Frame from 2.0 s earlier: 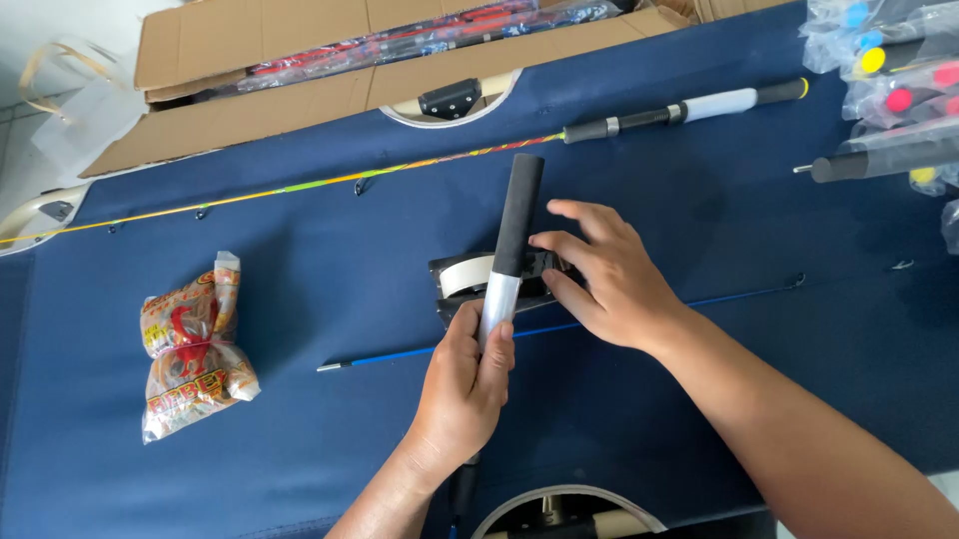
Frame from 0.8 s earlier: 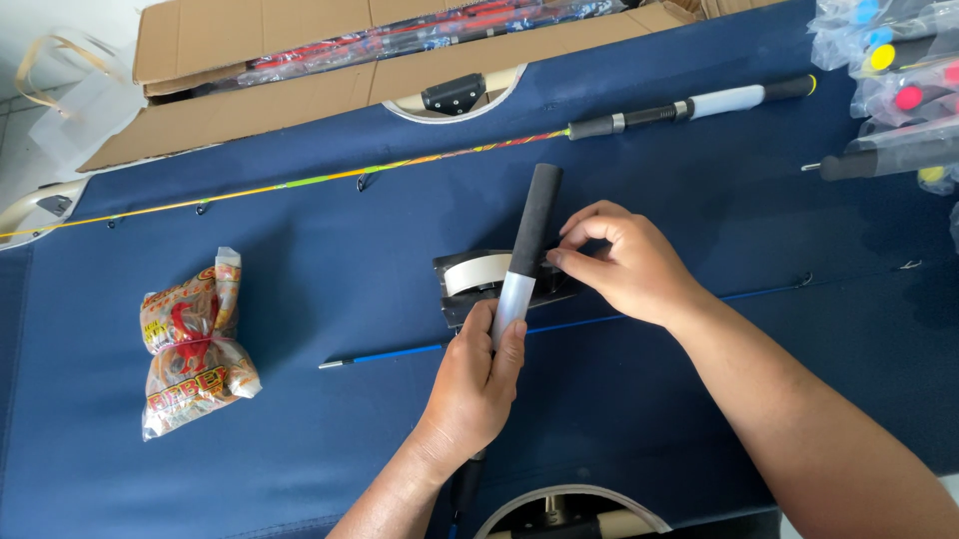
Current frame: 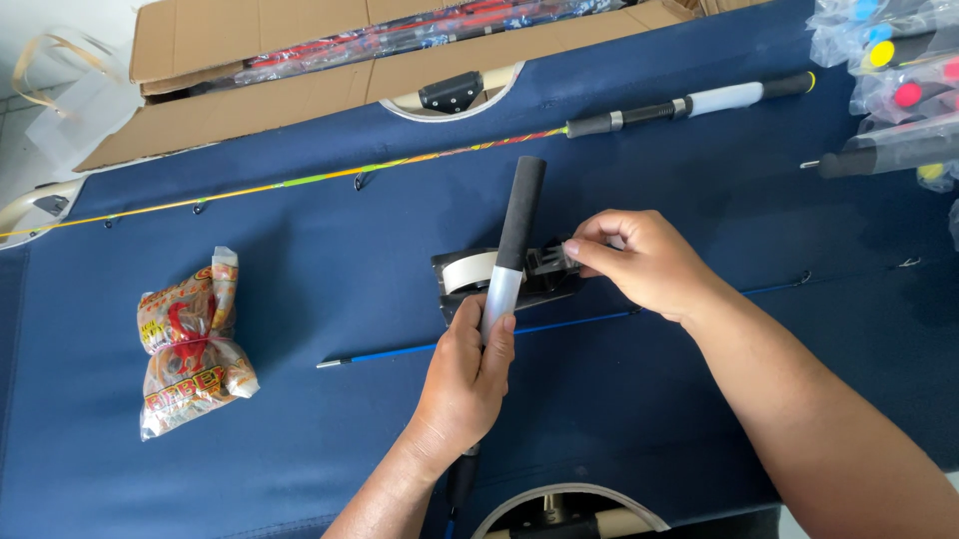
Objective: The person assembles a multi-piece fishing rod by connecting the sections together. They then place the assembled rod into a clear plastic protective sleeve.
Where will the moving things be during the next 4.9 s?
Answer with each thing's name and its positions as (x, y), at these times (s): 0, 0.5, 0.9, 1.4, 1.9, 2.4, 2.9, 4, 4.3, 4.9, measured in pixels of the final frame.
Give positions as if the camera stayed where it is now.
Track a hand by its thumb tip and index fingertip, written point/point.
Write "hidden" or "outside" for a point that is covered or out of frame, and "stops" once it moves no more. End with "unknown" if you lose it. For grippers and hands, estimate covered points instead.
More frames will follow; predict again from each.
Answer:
small piece of clear tape: (559, 250) (569, 248) (571, 248) (569, 250) (573, 249) (571, 253) (573, 259) (586, 247) (588, 260) (524, 304)
right hand: (566, 245)/(566, 255) (579, 238)/(578, 248) (579, 235)/(580, 248) (576, 245)/(581, 254) (577, 243)/(593, 256) (578, 248)/(587, 264) (576, 254)/(583, 268) (594, 242)/(596, 255) (597, 253)/(598, 273) (531, 303)/(527, 315)

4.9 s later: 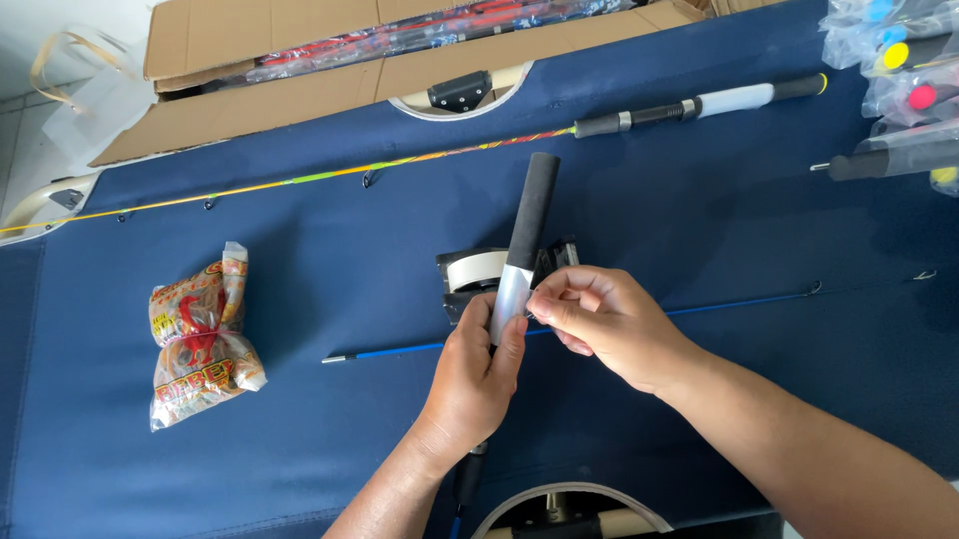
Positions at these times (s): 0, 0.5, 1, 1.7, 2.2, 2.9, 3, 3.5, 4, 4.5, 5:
blue rod butt section with black and white handle: (511, 296) (515, 298) (515, 298) (516, 299) (514, 299) (519, 297) (518, 297) (517, 297) (516, 303) (522, 313) (533, 320)
left hand: (521, 321)/(521, 316) (528, 323)/(523, 321) (527, 324)/(520, 314) (525, 329)/(515, 309) (524, 329)/(516, 310) (528, 329)/(533, 313) (527, 326)/(534, 315) (507, 308)/(539, 328) (497, 304)/(543, 318) (499, 312)/(542, 348) (509, 318)/(548, 348)
right hand: (535, 302)/(532, 314) (526, 312)/(529, 320) (525, 310)/(532, 323) (522, 310)/(532, 323) (520, 312)/(530, 320) (523, 314)/(541, 320) (523, 314)/(541, 318) (520, 312)/(564, 322) (530, 317)/(564, 308) (539, 318)/(531, 311) (546, 314)/(539, 312)

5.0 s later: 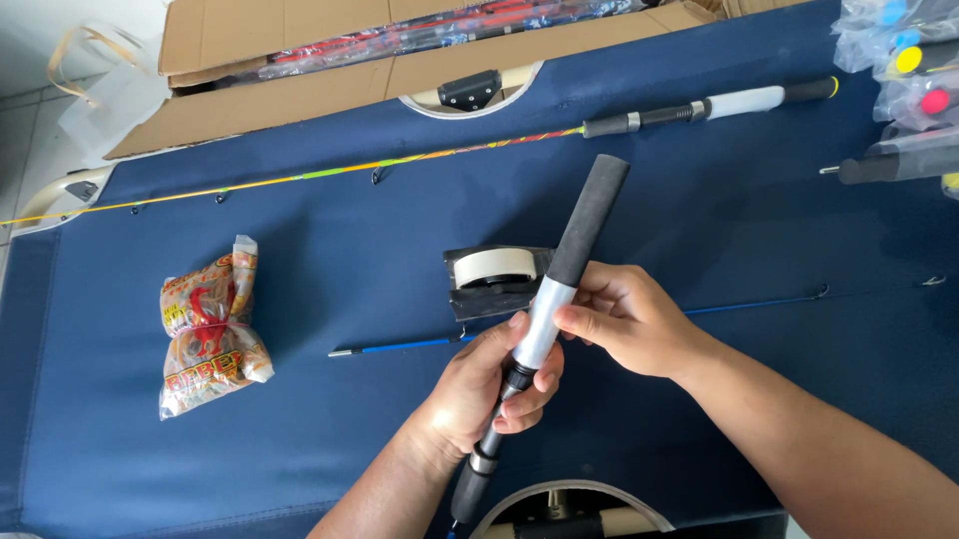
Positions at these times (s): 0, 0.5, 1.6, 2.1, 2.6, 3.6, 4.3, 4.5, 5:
blue rod butt section with black and white handle: (545, 319) (558, 314) (562, 303) (562, 308) (590, 288) (609, 248) (610, 265) (609, 270) (641, 265)
left hand: (521, 316)/(560, 347) (548, 330)/(584, 316) (566, 341)/(575, 314) (566, 343)/(575, 323) (583, 368)/(566, 333) (553, 343)/(593, 323) (554, 361)/(552, 391) (563, 375)/(596, 345) (540, 366)/(587, 312)
right hand: (558, 314)/(551, 311) (546, 329)/(532, 302) (541, 311)/(535, 304) (543, 308)/(539, 302) (576, 270)/(569, 277) (653, 207)/(633, 200) (562, 319)/(534, 307) (577, 310)/(552, 305) (666, 221)/(635, 225)

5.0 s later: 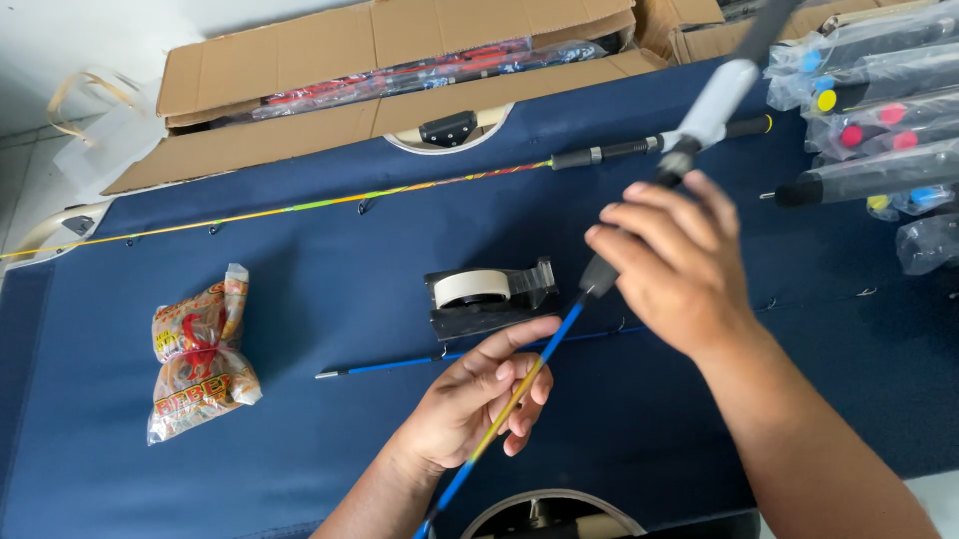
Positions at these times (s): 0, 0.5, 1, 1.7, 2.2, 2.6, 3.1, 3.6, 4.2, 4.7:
blue rod butt section with black and white handle: (599, 275) (669, 240) (712, 253) (755, 237) (748, 221) (752, 220) (743, 227) (723, 235) (721, 246) (739, 244)
thin blue rod tip section: (599, 334) (599, 334) (599, 334) (599, 334) (588, 334) (557, 263) (361, 235) (313, 261) (291, 287) (321, 304)
left hand: (512, 371)/(555, 322) (507, 379)/(549, 330) (511, 353)/(551, 344) (516, 363)/(523, 340) (530, 365)/(529, 359) (488, 336)/(499, 327) (382, 312)/(392, 282) (412, 303)/(403, 292) (418, 306)/(407, 303) (390, 304)/(385, 303)
right hand: (618, 236)/(592, 240) (603, 256)/(595, 239) (561, 362)/(541, 327) (610, 269)/(625, 267) (647, 249)/(654, 232) (641, 251)/(645, 232) (618, 254)/(612, 251) (577, 268)/(579, 259) (531, 326)/(525, 277) (552, 310)/(575, 291)

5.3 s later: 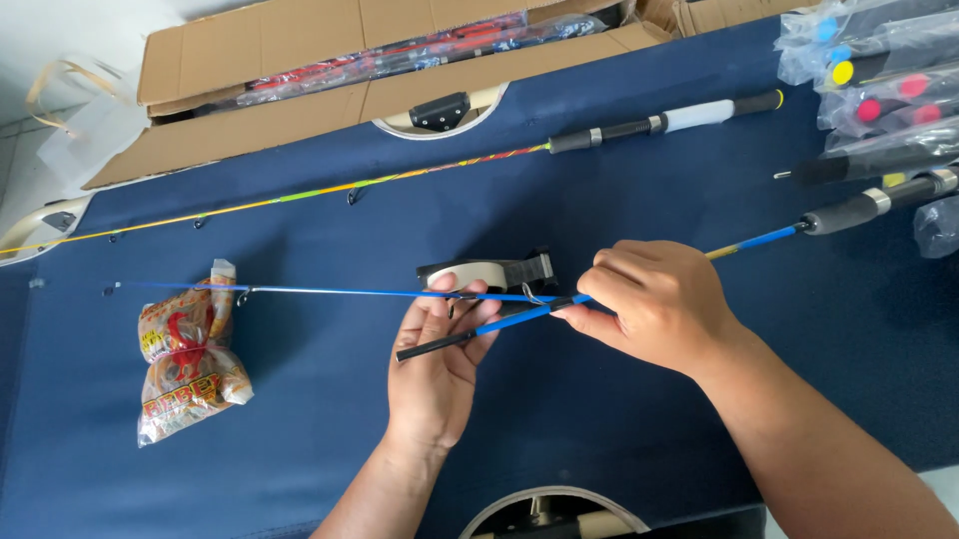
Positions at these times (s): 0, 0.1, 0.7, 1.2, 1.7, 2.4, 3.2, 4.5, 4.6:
blue rod butt section with black and white handle: (749, 243) (747, 246) (737, 254) (740, 259) (785, 217) (758, 219) (742, 228) (751, 214) (758, 214)
thin blue rod tip section: (330, 292) (336, 295) (340, 315) (304, 299) (270, 297) (313, 287) (305, 269) (236, 326) (241, 326)
left hand: (435, 304)/(451, 282) (428, 300)/(467, 285) (488, 325)/(499, 292) (450, 306)/(460, 299) (448, 303)/(455, 302) (478, 318)/(439, 299) (471, 316)/(439, 268) (455, 310)/(397, 271) (458, 311)/(388, 269)
right hand: (557, 303)/(595, 298) (554, 302)/(604, 304) (544, 314)/(595, 314) (541, 338)/(564, 299) (600, 279)/(679, 283) (595, 284)/(668, 278) (567, 294)/(576, 291) (559, 282)/(560, 275) (555, 286)/(572, 278)

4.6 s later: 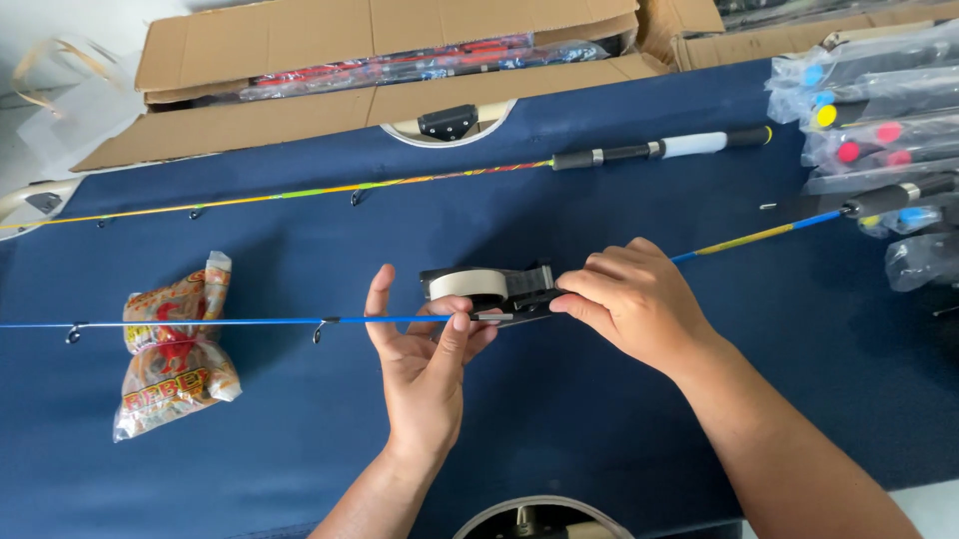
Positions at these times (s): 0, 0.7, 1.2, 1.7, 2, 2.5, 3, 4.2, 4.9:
thin blue rod tip section: (247, 320) (243, 329) (245, 334) (252, 355) (254, 365) (253, 366) (254, 371) (254, 363) (256, 377)
left hand: (460, 317)/(392, 272) (455, 312)/(409, 273) (471, 313)/(467, 310) (478, 314)/(475, 308) (483, 316)/(485, 308) (484, 316)/(488, 311) (483, 319)/(487, 312) (472, 313)/(474, 307) (482, 324)/(484, 319)
right hand: (553, 298)/(571, 290) (557, 302)/(548, 295) (544, 308)/(552, 295) (546, 303)/(552, 290) (548, 304)/(553, 291) (548, 303)/(555, 291) (551, 309)/(557, 275) (581, 258)/(634, 283) (580, 263)/(632, 287)

